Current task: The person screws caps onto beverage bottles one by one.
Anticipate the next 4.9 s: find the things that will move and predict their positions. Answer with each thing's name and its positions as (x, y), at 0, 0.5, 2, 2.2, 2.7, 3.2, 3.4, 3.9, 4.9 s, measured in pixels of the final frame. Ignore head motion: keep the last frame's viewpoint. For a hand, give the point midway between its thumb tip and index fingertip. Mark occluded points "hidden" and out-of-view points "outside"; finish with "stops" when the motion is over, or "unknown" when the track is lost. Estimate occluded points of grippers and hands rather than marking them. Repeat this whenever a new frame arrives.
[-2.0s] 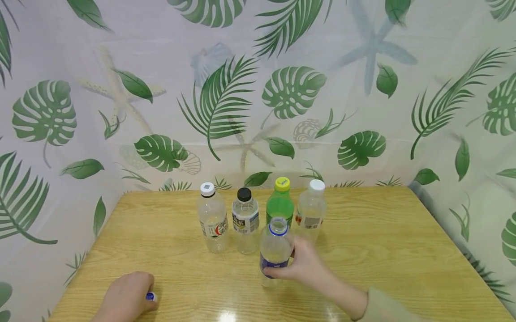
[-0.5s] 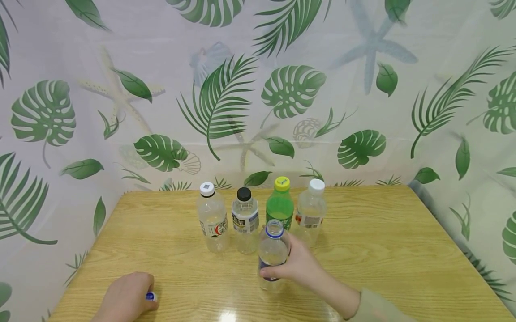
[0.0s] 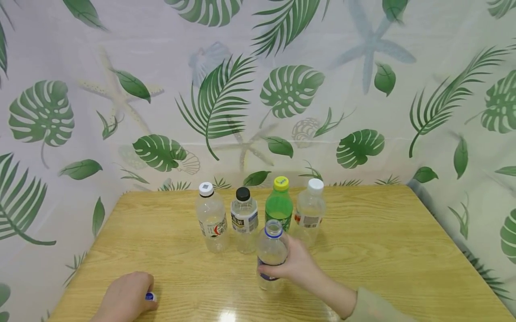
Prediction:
white bottle cap with blue top: (150, 297) (153, 295) (206, 246) hidden hidden hidden hidden (278, 231) (275, 224)
left hand: (171, 291) (172, 290) (215, 245) (221, 241) (236, 221) (257, 218) (264, 220) (273, 225) (281, 228)

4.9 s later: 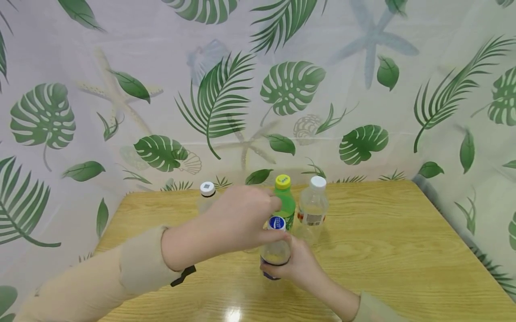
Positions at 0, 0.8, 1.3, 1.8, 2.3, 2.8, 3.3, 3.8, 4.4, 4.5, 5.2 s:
left hand: (283, 227) (286, 226) (285, 225) (288, 224) stops

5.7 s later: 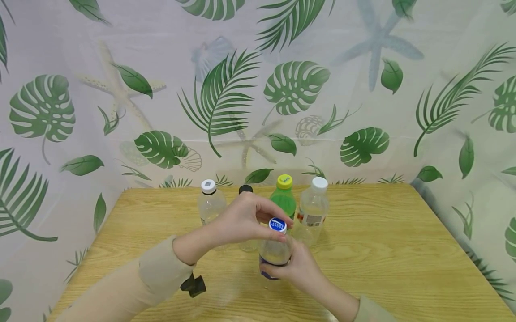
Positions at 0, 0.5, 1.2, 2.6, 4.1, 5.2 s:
clear plastic bottle with blue label: (274, 257) (275, 257) (274, 255) (277, 255) (336, 246) (346, 220)
white bottle cap with blue top: (277, 225) (278, 227) (276, 225) (280, 225) (350, 214) (360, 187)
left hand: (294, 226) (294, 228) (285, 237) (283, 252) (328, 240) (337, 227)
right hand: (272, 244) (272, 248) (272, 253) (278, 254) (332, 248) (341, 224)

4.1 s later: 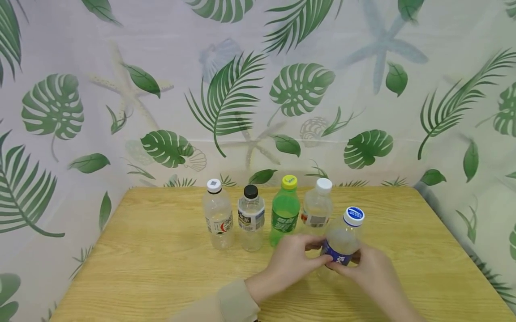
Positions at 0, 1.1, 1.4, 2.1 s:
clear plastic bottle with blue label: (339, 247) (349, 221) (349, 218) hidden
white bottle cap with blue top: (354, 216) (364, 189) (363, 185) hidden
left hand: (332, 241) (341, 229) (340, 228) unknown
right hand: (335, 249) (344, 225) (343, 222) unknown

